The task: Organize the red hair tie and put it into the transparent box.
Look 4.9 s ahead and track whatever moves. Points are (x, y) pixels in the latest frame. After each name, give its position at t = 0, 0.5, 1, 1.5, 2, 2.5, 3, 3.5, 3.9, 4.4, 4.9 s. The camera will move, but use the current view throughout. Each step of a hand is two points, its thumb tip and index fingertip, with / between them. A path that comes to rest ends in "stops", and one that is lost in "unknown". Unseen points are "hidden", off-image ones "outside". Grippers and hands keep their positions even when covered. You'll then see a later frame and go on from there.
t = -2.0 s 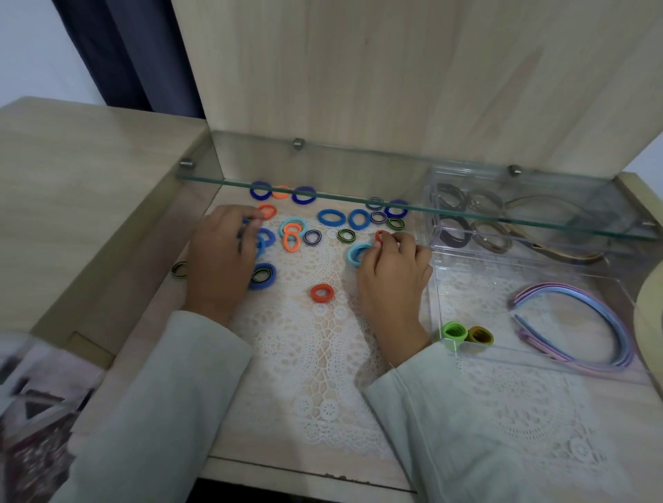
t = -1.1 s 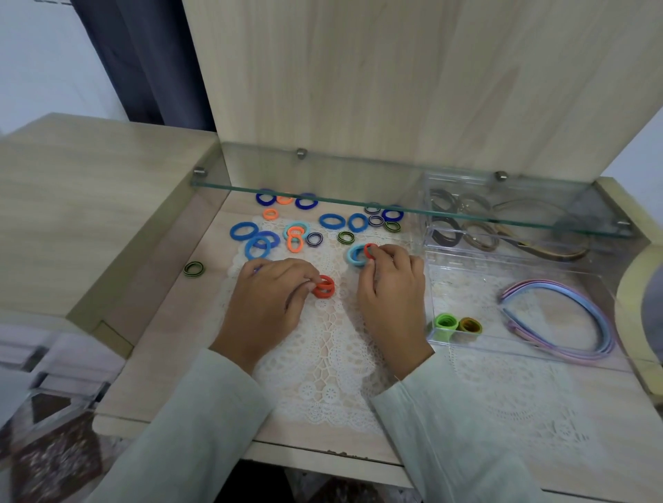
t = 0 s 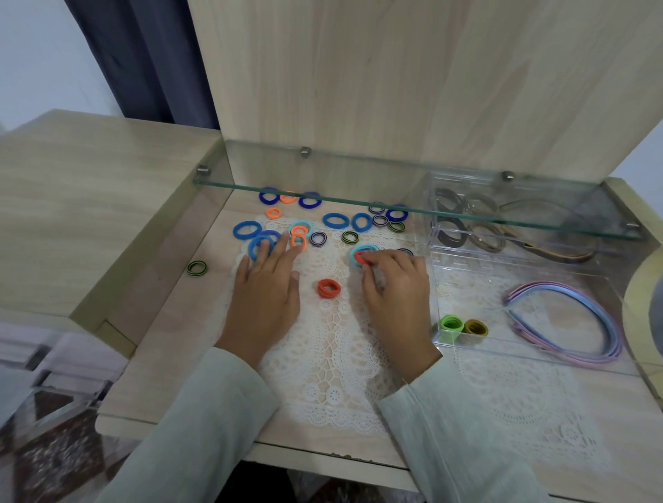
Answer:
stack of red hair ties: (328, 290) (328, 290) (328, 288) (330, 286) (328, 284) (330, 284) (420, 277) (506, 307) (494, 324) (495, 333) (495, 340)
red hair tie: (364, 257) (327, 281) hidden hidden hidden hidden hidden hidden hidden hidden hidden
left hand: (290, 272)/(297, 241) (292, 273)/(294, 239) (291, 273)/(295, 239) (287, 276)/(301, 243) (298, 284)/(306, 248) (303, 292)/(327, 248) (393, 296)/(434, 273) (480, 323)/(505, 271) (489, 350)/(507, 276) (482, 348)/(504, 297) (479, 349)/(497, 325)
right hand: (367, 266)/(365, 255) (332, 288)/(329, 282) (334, 294)/(332, 285) (329, 296)/(334, 283) (326, 282)/(329, 275) (320, 283)/(320, 277) (414, 288)/(413, 273) (502, 318)/(499, 302) (491, 332)/(479, 317) (522, 325)/(492, 332) (521, 327)/(499, 334)

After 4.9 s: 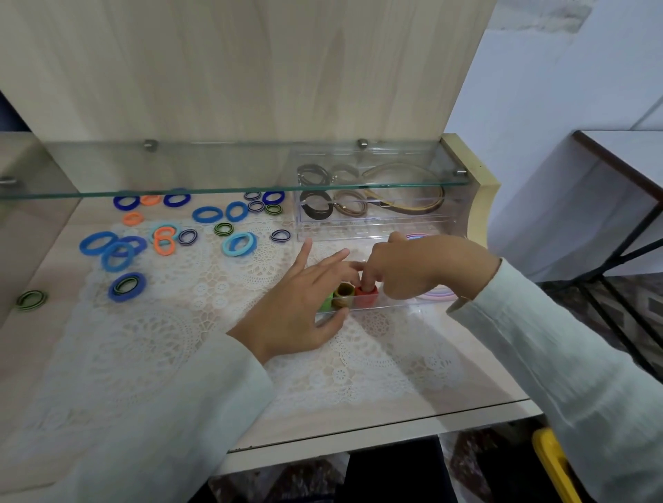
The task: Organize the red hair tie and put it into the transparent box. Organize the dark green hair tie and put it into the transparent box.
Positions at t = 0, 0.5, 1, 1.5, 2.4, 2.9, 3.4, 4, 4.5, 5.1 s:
left hand: (349, 308)/(359, 283) (343, 306)/(359, 286) (346, 307)/(365, 277) (349, 307)/(358, 275) (348, 308)/(359, 279) (350, 311)/(353, 273) (348, 310)/(348, 262) (294, 316)/(274, 241) (178, 283)/(165, 257) (109, 295)/(117, 289)
right hand: (381, 279)/(371, 290) (386, 276)/(374, 292) (367, 241)/(352, 258) (385, 226)/(364, 273) (381, 230)/(380, 280) (374, 233)/(361, 281) (371, 236)/(362, 284) (360, 237)/(354, 265) (236, 261)/(236, 242) (204, 252)/(216, 228)

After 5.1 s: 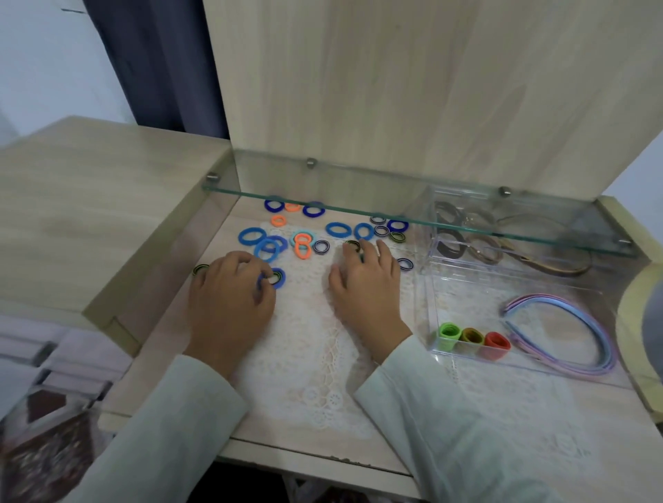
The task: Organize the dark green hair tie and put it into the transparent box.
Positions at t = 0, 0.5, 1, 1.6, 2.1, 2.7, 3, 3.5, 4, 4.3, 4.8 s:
dark green striped hair tie: (273, 278) (275, 272) (280, 273) (278, 276) (282, 271) (307, 293) stops
dark green striped hair tie: (353, 246) (348, 249) (346, 253) (345, 255) (340, 261) (338, 269) (337, 268) (335, 272) (328, 274) (315, 281) (307, 289)
dark green striped hair tie: (201, 270) (201, 270) (201, 270) (201, 270) (201, 270) (201, 270) (201, 270) (201, 270) (204, 269) (204, 270) (213, 262)
left hand: (262, 284)/(265, 280) (261, 281)/(270, 276) (270, 289)/(271, 282) (273, 290)/(270, 281) (276, 280)/(278, 273) (297, 296)/(307, 289) (297, 297)/(307, 288) (282, 283)/(285, 269) (243, 284)/(224, 263) (242, 285)/(219, 266) (237, 281)/(224, 268)
right hand: (338, 265)/(348, 244) (346, 262)/(353, 251) (344, 265)/(345, 254) (346, 266)/(346, 256) (346, 269)/(343, 266) (349, 274)/(343, 268) (347, 274)/(343, 270) (340, 279)/(340, 276) (332, 281)/(330, 278) (315, 287)/(318, 274) (304, 294)/(313, 270)

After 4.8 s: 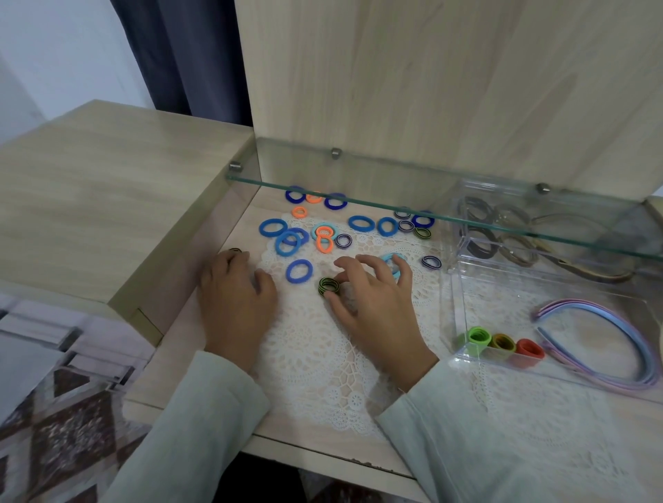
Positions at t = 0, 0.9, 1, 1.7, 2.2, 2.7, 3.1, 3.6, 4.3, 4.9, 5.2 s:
dark green striped hair tie: (234, 253) (297, 251) (307, 252) (326, 275) (331, 281) stops
dark green striped hair tie: (422, 232) (422, 232) (422, 232) (422, 232) (422, 232) (422, 232) (422, 232) (422, 232) (414, 242) (407, 250) (396, 248)
gray striped hair tie: (431, 262) (431, 262) (431, 262) (431, 262) (431, 262) (431, 262) (431, 262) (408, 250) (398, 250) (391, 250) (391, 250)
left hand: (258, 273)/(245, 259) (288, 259)/(294, 249) (299, 260)/(305, 250) (315, 276)/(324, 268) (317, 287)/(328, 279) (318, 290)/(330, 276) (316, 272)/(322, 252) (293, 259)/(291, 237) stops
right hand: (326, 290)/(336, 265) (366, 270)/(377, 252) (366, 270)/(377, 254) (365, 273)/(373, 257) (365, 274)/(374, 259) (365, 273)/(374, 257) (369, 273)/(379, 250) (365, 262)/(383, 234) (401, 234)/(420, 228) (419, 271)/(413, 257) (402, 264)/(398, 256)

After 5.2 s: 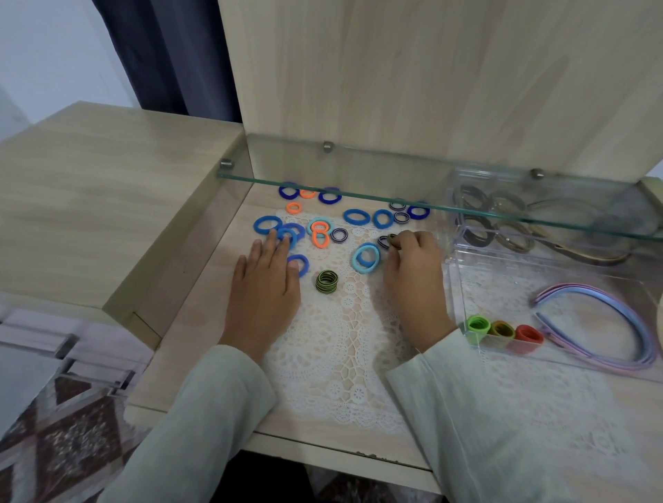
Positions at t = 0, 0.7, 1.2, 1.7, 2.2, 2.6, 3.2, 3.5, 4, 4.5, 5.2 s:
dark green striped hair tie: (326, 284) (326, 284) (325, 284) (325, 285) (325, 284) (352, 288) (473, 281) (483, 292) (467, 302) (470, 308) (472, 309)
dark green striped hair tie: (393, 240) (329, 275) (326, 276) hidden hidden hidden hidden hidden hidden hidden hidden
left hand: (288, 261)/(282, 232) (288, 261)/(281, 232) (289, 260)/(282, 231) (296, 289)/(284, 229) (307, 290)/(331, 242) (329, 287)/(362, 265) (439, 282)/(484, 263) (444, 297)/(474, 276) (439, 306)/(468, 282) (435, 309)/(468, 290) (436, 319)/(468, 303)
right hand: (399, 256)/(395, 248) (339, 286)/(328, 274) (333, 295)/(328, 281) (331, 290)/(323, 273) (326, 285)/(323, 281) (352, 291)/(346, 281) (476, 293)/(466, 278) (484, 303)/(475, 286) (469, 306)/(454, 293) (491, 296)/(456, 294) (489, 298)/(462, 301)

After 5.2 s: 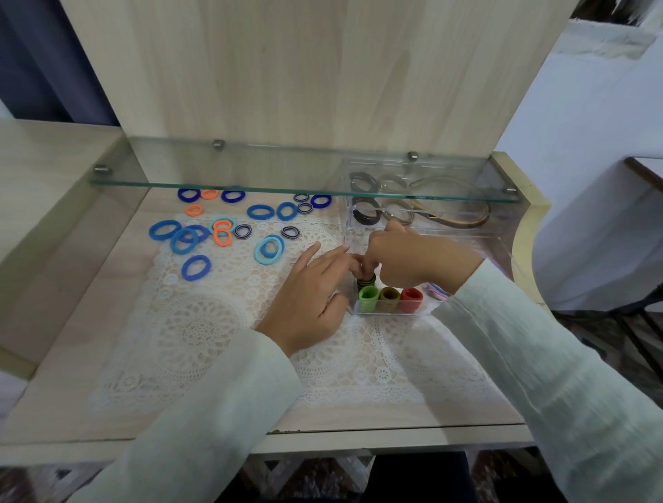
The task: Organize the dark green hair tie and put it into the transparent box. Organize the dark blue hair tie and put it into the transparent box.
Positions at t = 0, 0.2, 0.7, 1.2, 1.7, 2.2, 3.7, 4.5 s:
light blue hair ties: (269, 250) (269, 250) (269, 250) (269, 250) (269, 250) (269, 250) (263, 252) (198, 248)
left hand: (332, 294)/(358, 275) (333, 294)/(358, 275) (338, 299)/(362, 277) (341, 299)/(365, 280) (330, 288)/(350, 266) (328, 287)/(348, 264) (266, 268)/(262, 248) (212, 258)/(202, 241)
right hand: (376, 268)/(358, 275) (377, 268)/(359, 275) (379, 266)/(364, 274) (399, 241)/(370, 257) (382, 267)/(360, 263) (380, 265)/(356, 262) (298, 252)/(294, 233) (299, 254)/(296, 236)

